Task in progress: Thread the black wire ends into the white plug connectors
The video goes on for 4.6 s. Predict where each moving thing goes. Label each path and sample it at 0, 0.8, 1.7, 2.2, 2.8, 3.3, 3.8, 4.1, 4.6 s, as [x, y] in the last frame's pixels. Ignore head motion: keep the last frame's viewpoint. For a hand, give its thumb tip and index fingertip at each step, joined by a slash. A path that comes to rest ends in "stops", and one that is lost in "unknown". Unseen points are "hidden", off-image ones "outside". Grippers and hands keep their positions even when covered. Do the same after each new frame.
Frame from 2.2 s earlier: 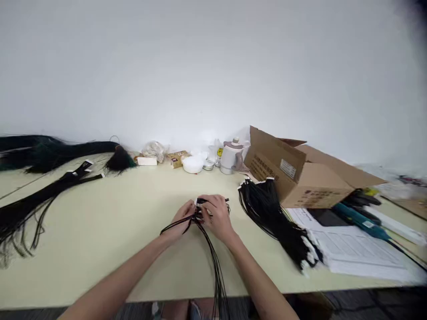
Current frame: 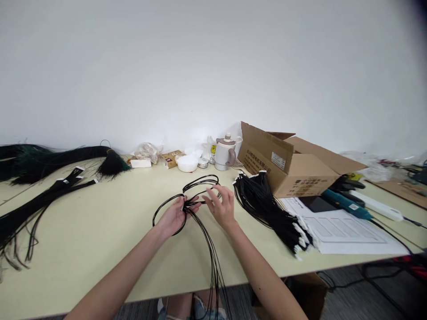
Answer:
right hand: [207, 197]/[207, 190] [196, 210]/[190, 208] [193, 211]/[185, 210] [192, 212]/[185, 208] [194, 209]/[186, 207] [236, 184]/[231, 188] [201, 202]/[198, 201] stops

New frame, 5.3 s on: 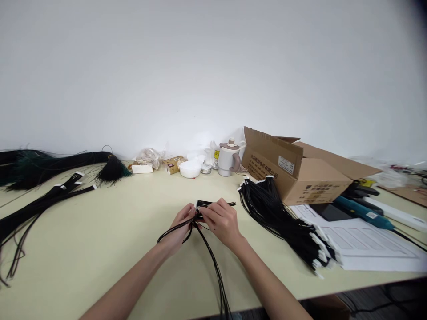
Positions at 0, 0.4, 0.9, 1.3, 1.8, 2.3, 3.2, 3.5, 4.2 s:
black wire harness with white connectors: [197, 218] [197, 216] [190, 215] [192, 217] [192, 217] [190, 214] stops
left hand: [197, 208]/[200, 214] [199, 211]/[199, 212] [192, 207]/[190, 207] [193, 208]/[193, 210] [193, 209]/[194, 211] [190, 206]/[189, 208] [190, 204]/[191, 206] stops
right hand: [205, 211]/[201, 210] [206, 209]/[201, 208] [196, 222]/[190, 220] [196, 222]/[190, 220] [196, 223]/[190, 222] [230, 192]/[224, 195] [207, 210]/[207, 212] [207, 211]/[207, 214] [209, 208]/[210, 215]

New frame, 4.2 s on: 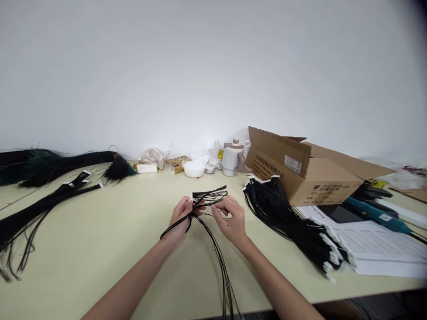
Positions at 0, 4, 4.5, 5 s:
black wire harness with white connectors: [196, 209] [189, 204] stops
left hand: [195, 200]/[198, 203] [190, 199]/[185, 201] [189, 200]/[188, 200] [187, 198]/[188, 198]

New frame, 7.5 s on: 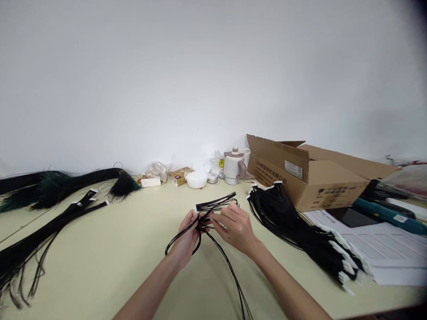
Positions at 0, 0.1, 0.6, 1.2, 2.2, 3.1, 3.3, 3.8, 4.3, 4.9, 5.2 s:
left hand: [200, 216]/[203, 213] [201, 216]/[204, 213] [200, 215]/[205, 214] [200, 215]/[205, 217] [204, 217]/[211, 216] [211, 220]/[206, 221] [210, 217]/[206, 218] [205, 218]/[206, 218] [205, 219]/[207, 222] [206, 218]/[208, 214] [197, 214]/[198, 213]
right hand: [214, 219]/[212, 220] [214, 219]/[212, 220] [215, 215]/[213, 218] [215, 215]/[214, 220] [213, 217]/[212, 222] [210, 215]/[211, 219] [210, 216]/[209, 214] [213, 217]/[209, 217] [213, 217]/[209, 218] [215, 216]/[210, 211] [212, 225]/[203, 219]

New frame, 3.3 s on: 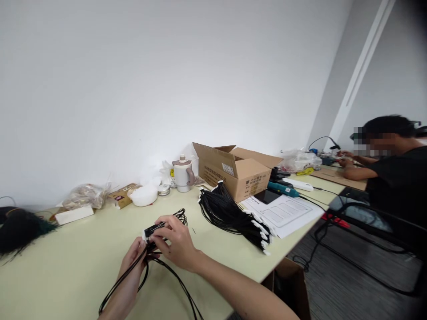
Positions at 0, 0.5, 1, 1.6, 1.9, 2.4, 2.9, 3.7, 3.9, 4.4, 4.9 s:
black wire harness with white connectors: [150, 247] [150, 251] [149, 252] [150, 248] [142, 250] [143, 252] [145, 251] [141, 250] stops
left hand: [153, 241]/[151, 243] [149, 244]/[152, 243] [148, 245]/[153, 246] [150, 244]/[154, 238] [140, 242]/[141, 240] [142, 242]/[144, 242] [144, 242]/[147, 241] [140, 241]/[142, 238] [139, 240]/[140, 239] [138, 240]/[140, 240] [143, 243]/[143, 244]
right hand: [153, 239]/[153, 238] [157, 239]/[153, 241] [157, 240]/[152, 243] [159, 237]/[153, 234] [157, 249]/[143, 248] [152, 257]/[145, 258] [152, 256]/[147, 257] [155, 247]/[143, 249] [154, 248]/[143, 249] [171, 222]/[166, 227] [170, 228]/[165, 226]

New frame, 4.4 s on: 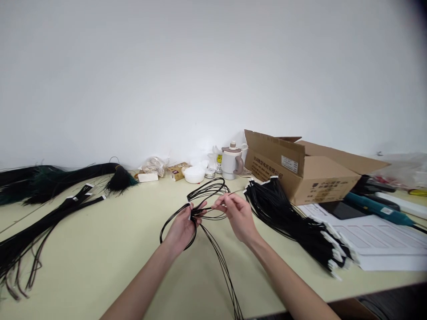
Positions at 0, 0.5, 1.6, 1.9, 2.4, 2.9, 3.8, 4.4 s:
left hand: [193, 206]/[195, 206] [198, 209]/[196, 210] [199, 209]/[203, 209] [196, 207]/[200, 211] [192, 205]/[196, 210] [193, 206]/[195, 211] [202, 210]/[206, 216] [198, 208]/[198, 209]
right hand: [227, 199]/[221, 202] [225, 204]/[220, 201] [211, 217]/[212, 218] [212, 215]/[213, 216] [211, 212]/[211, 216] [212, 207]/[213, 215] [211, 213]/[210, 216] [223, 200]/[223, 196]

